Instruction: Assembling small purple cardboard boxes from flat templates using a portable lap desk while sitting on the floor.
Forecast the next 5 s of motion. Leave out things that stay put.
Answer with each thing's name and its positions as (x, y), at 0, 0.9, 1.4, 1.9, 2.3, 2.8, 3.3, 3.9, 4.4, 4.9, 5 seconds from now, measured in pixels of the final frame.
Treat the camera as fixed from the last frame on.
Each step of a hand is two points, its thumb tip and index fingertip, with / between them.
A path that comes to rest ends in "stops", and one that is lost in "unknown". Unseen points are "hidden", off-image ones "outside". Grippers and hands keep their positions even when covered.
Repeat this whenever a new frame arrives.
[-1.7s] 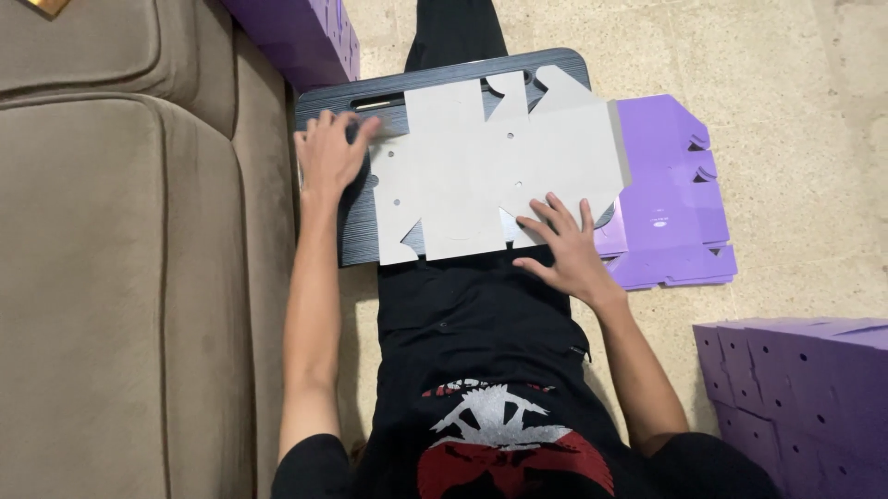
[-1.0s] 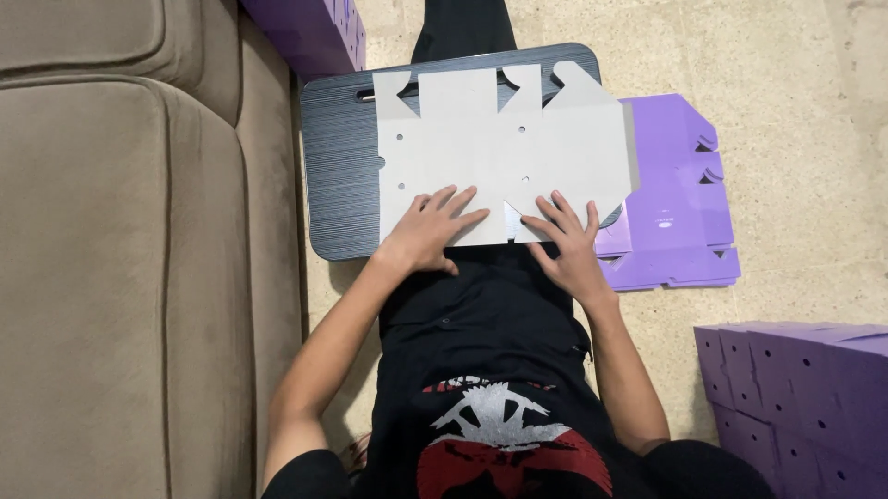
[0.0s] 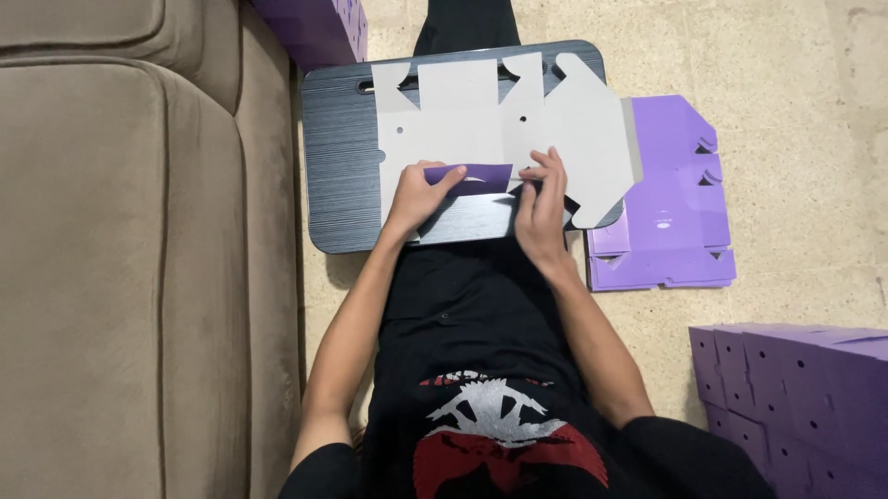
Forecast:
purple cardboard box template: (502, 136) (502, 130) (504, 129) (507, 126) (506, 124) (499, 125) (486, 115) (486, 110) (472, 102) (482, 90) (481, 86)
left hand: (464, 168)/(457, 177) (476, 173)/(456, 173) (476, 175)/(466, 173) (478, 171)/(465, 171) (476, 174)/(463, 173) (476, 173)/(462, 177) (426, 173)/(424, 151) (390, 160)/(385, 160) (425, 118)/(411, 84) (449, 127)/(442, 87) (451, 128)/(444, 90)
right hand: (530, 184)/(524, 177) (532, 172)/(529, 142) (527, 200)/(507, 166) (515, 194)/(504, 164) (505, 188)/(489, 162) (490, 190)/(473, 171) (486, 173)/(455, 159) (484, 133)/(482, 125) (495, 106)/(483, 100) (477, 119)/(465, 111) (477, 119)/(464, 113)

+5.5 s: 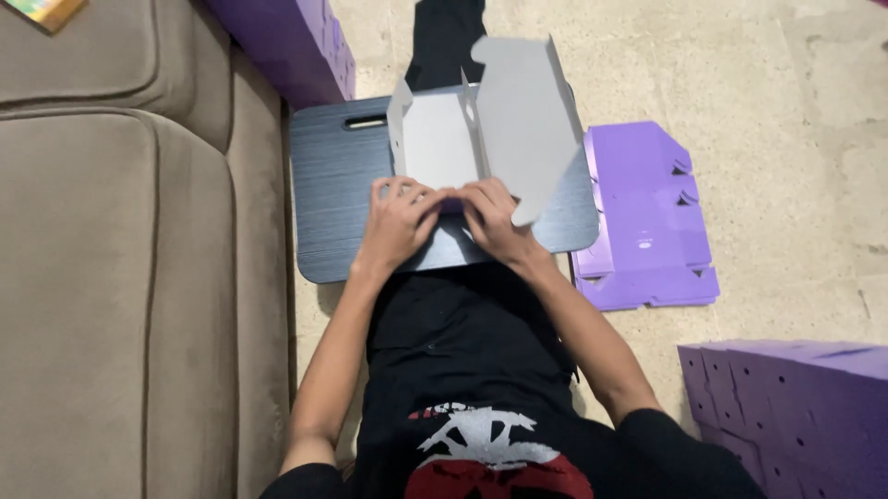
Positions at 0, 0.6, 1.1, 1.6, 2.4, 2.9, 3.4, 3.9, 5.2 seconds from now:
purple cardboard box template: (465, 139) (447, 173) (448, 161) (427, 177) (417, 158) (417, 153) (423, 154) (425, 156) (428, 140)
left hand: (438, 209)/(449, 194) (422, 187)/(429, 168) (427, 197)/(448, 188) (411, 243)/(428, 224) (439, 217)/(445, 211) (454, 209)/(449, 209) (459, 195)/(445, 201) (458, 198)/(452, 200) (437, 178)/(444, 163)
right hand: (465, 200)/(453, 195) (487, 181)/(486, 166) (478, 169)/(469, 173) (467, 256)/(483, 237) (487, 205)/(478, 205) (494, 222)/(495, 211) (497, 188)/(510, 177) (499, 188)/(510, 180) (504, 152)/(478, 137)

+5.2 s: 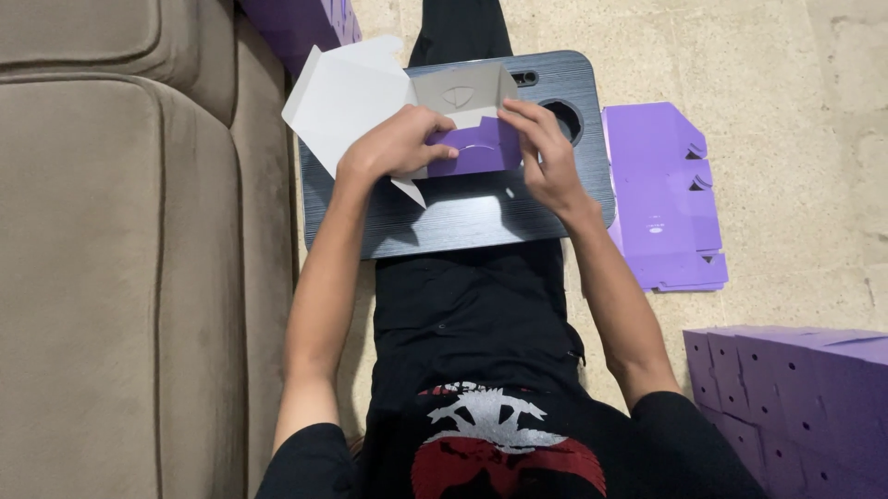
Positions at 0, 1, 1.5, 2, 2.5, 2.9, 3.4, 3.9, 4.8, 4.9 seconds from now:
purple cardboard box template: (444, 116) (440, 121) (439, 120) (439, 121) (438, 118) (436, 129) (440, 149) (461, 139) (466, 127) (467, 128)
left hand: (452, 157)/(459, 141) (410, 189)/(425, 143) (444, 159)/(425, 132) (438, 149)/(421, 128) (447, 157)/(437, 125) (442, 170)/(431, 170) (397, 183)/(399, 176) (414, 160)/(393, 134) (416, 152)/(391, 121) (423, 152)/(377, 118)
right hand: (524, 131)/(498, 114) (516, 130)/(486, 128) (512, 146)/(485, 136) (505, 142)/(490, 127) (501, 147)/(493, 128) (463, 195)/(456, 171) (501, 154)/(507, 121) (514, 155)/(533, 110) (520, 138)/(558, 96) (537, 121)/(572, 93)

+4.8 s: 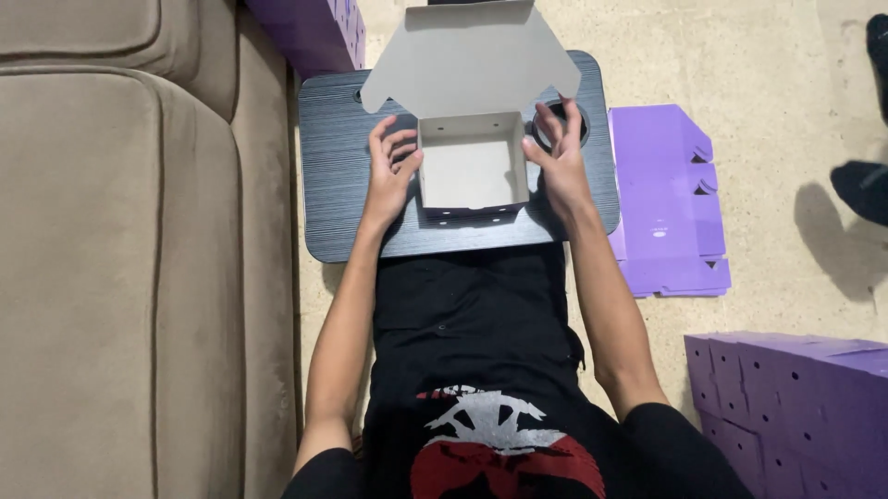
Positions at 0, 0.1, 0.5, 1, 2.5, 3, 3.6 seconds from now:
purple cardboard box template: (470, 128) (471, 128) (470, 125) (481, 158) (471, 157) stops
left hand: (419, 152)/(394, 120) (426, 152)/(379, 116) (386, 124)/(389, 106) (427, 183)/(414, 137) (432, 208)/(433, 200) (432, 206)/(431, 202) (453, 226)/(410, 157)
right hand: (525, 140)/(565, 97) (542, 123)/(579, 94) (580, 111)/(553, 85) (531, 158)/(560, 100) (523, 195)/(517, 185) (524, 197)/(519, 189) (536, 182)/(523, 150)

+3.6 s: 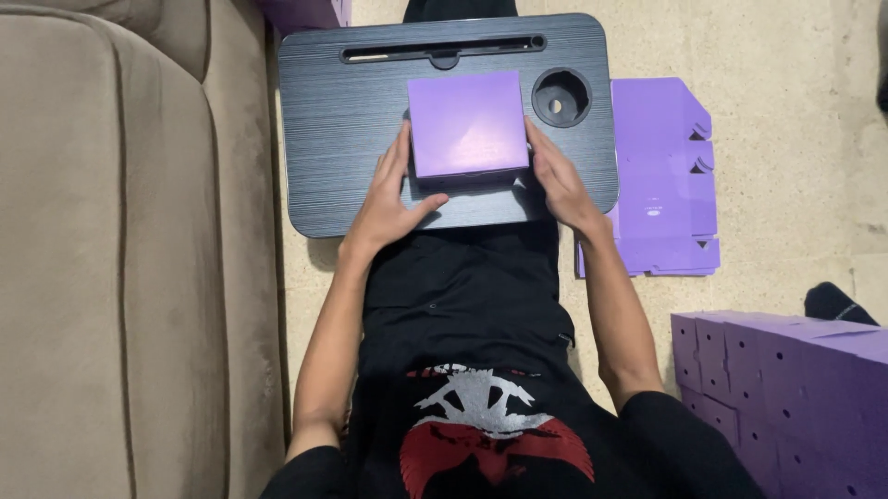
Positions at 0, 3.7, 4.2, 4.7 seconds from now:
right hand: (537, 154)/(524, 118) (509, 178)/(502, 161) (530, 174)/(524, 156) (619, 206)/(640, 198)

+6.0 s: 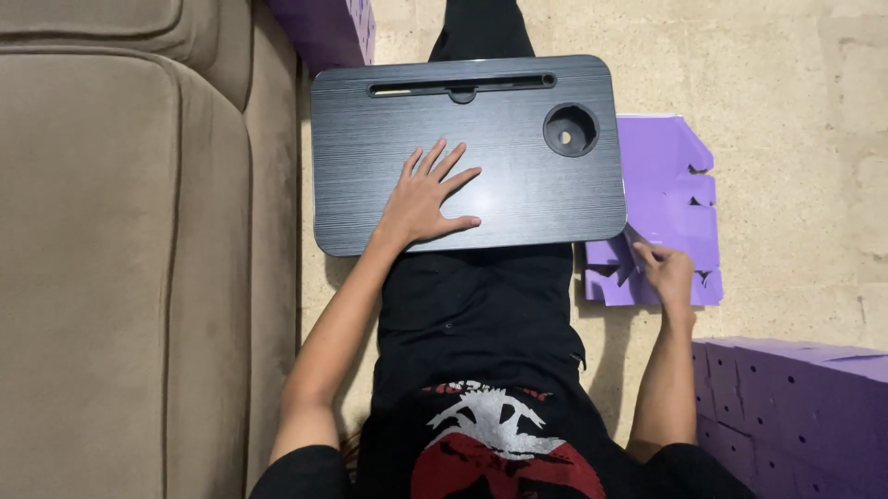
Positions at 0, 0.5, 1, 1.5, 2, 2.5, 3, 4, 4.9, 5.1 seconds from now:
purple cardboard box template: (662, 212) (735, 161) (565, 151) (488, 214) (477, 226) (492, 235) (491, 236) (493, 249) stops
left hand: (482, 224)/(479, 170) (481, 216)/(480, 168) (410, 153)/(403, 126) (422, 147)/(414, 121) (490, 183)/(487, 146) (497, 192)/(492, 153) (493, 184)/(492, 151) (484, 170)/(478, 140) (478, 161)/(480, 136) (479, 159)/(481, 119)
right hand: (633, 242)/(642, 262) (827, 208)/(794, 226) (687, 222)/(680, 198) (567, 273)/(556, 274) (567, 278)/(568, 255) (513, 188)/(505, 169) (490, 153)/(497, 119) (493, 153)/(490, 128) (490, 144)/(485, 108) (491, 145)/(486, 123)

